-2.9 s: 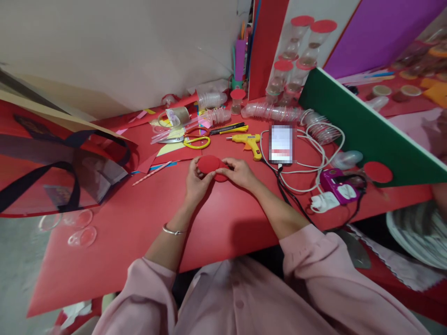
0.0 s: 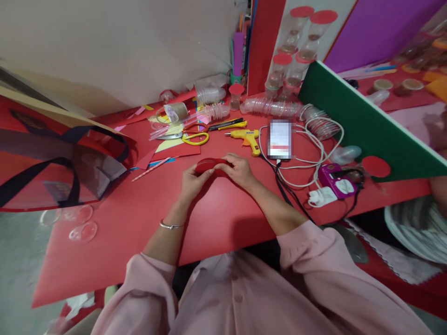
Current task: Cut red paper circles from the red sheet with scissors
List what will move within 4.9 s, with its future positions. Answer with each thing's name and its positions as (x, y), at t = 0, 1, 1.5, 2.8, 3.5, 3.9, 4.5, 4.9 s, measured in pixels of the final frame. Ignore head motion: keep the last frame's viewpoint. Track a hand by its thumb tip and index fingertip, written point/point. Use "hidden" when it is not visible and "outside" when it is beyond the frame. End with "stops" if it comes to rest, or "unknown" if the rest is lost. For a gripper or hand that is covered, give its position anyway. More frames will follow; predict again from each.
stack of red paper circles: (211, 166) (210, 169) (211, 171) (249, 137) (217, 175) stops
left hand: (214, 170)/(212, 165) (214, 173)/(211, 166) (214, 175)/(204, 151) (223, 171)/(200, 153) (276, 246)/(265, 249) (258, 218)/(258, 207) (214, 228)/(202, 204) (315, 294)/(311, 292)
right hand: (215, 163)/(219, 167) (218, 164)/(212, 160) (209, 172)/(204, 160) (254, 138)/(250, 125) (220, 169)/(213, 159) (242, 259)/(234, 231) (312, 199)/(310, 181) (255, 203)/(249, 200)

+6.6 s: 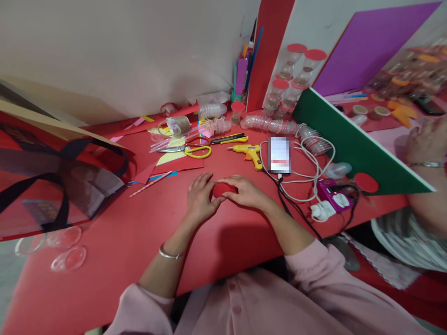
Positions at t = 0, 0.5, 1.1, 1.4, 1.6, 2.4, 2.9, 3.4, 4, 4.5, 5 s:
stack of red paper circles: (223, 190) (225, 188) (224, 189) (223, 190) (226, 191) (226, 192) (224, 182) (225, 176) stops
left hand: (224, 196)/(219, 185) (222, 197)/(218, 184) (223, 198)/(219, 182) (225, 199)/(219, 180) (226, 204)/(218, 182) (221, 202)/(214, 200) (220, 192)/(215, 193) (229, 204)/(225, 200) (235, 204)/(230, 195) (231, 198)/(227, 191) (206, 184)/(214, 176)
right hand: (223, 195)/(214, 183) (236, 177)/(232, 173) (230, 181)/(226, 177) (228, 187)/(226, 172) (235, 176)/(233, 168) (242, 191)/(237, 186) (237, 180)/(233, 179) (235, 177)/(230, 172) (235, 177)/(227, 172) (236, 172)/(229, 167) (239, 174)/(231, 175)

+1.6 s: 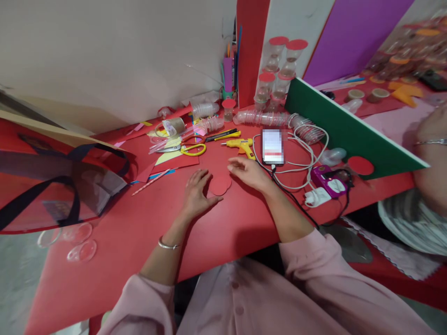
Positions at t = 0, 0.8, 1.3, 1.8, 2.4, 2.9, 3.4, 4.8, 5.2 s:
stack of red paper circles: (220, 184) (220, 184) (216, 175) (215, 170) stops
left hand: (221, 197)/(213, 176) (216, 195)/(209, 193) (214, 185)/(210, 187) (223, 195)/(219, 192) (228, 195)/(224, 188) (225, 190)/(220, 184) (202, 179)/(209, 171) (218, 189)/(222, 184) (212, 186)/(215, 185)
right hand: (227, 169)/(225, 162) (236, 184)/(231, 179) (230, 174)/(228, 173) (228, 170)/(224, 167) (228, 170)/(221, 167) (229, 165)/(223, 162) (232, 167)/(225, 169) (227, 166)/(215, 153) (230, 165)/(219, 152)

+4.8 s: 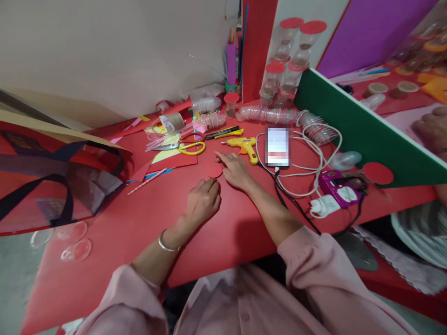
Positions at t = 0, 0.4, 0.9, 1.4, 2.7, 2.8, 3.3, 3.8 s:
left hand: (216, 192)/(220, 187) (210, 189)/(213, 187) (204, 185)/(208, 181) (204, 184)/(208, 179) (212, 185)/(207, 189) (217, 194)/(211, 198) (219, 199)/(214, 205) (219, 197)/(214, 204)
right hand: (226, 168)/(214, 153) (230, 166)/(219, 152) (232, 166)/(225, 155) (229, 166)/(224, 155) (223, 182)/(222, 182) (225, 191)/(225, 193) (223, 195)/(220, 196) (222, 194)/(220, 194)

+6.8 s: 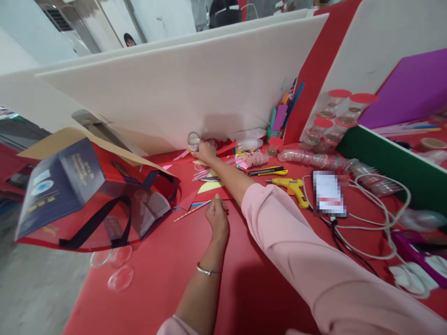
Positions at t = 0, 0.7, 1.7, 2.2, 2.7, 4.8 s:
right hand: (194, 152)/(201, 143) (222, 191)/(230, 204) (241, 212)/(251, 187) (244, 211)/(250, 193) (240, 213)/(240, 199) (255, 208)/(257, 191)

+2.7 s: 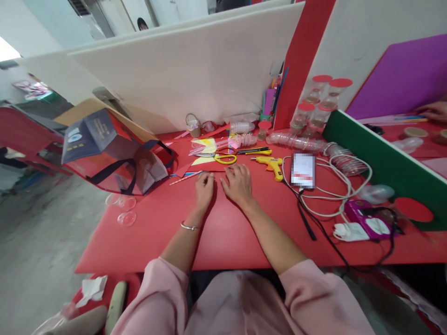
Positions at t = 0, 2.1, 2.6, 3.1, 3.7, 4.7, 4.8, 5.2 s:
right hand: (221, 178)/(224, 169) (235, 176)/(239, 163) (240, 150)/(240, 142) (241, 145)/(238, 133) (242, 140)/(236, 133) stops

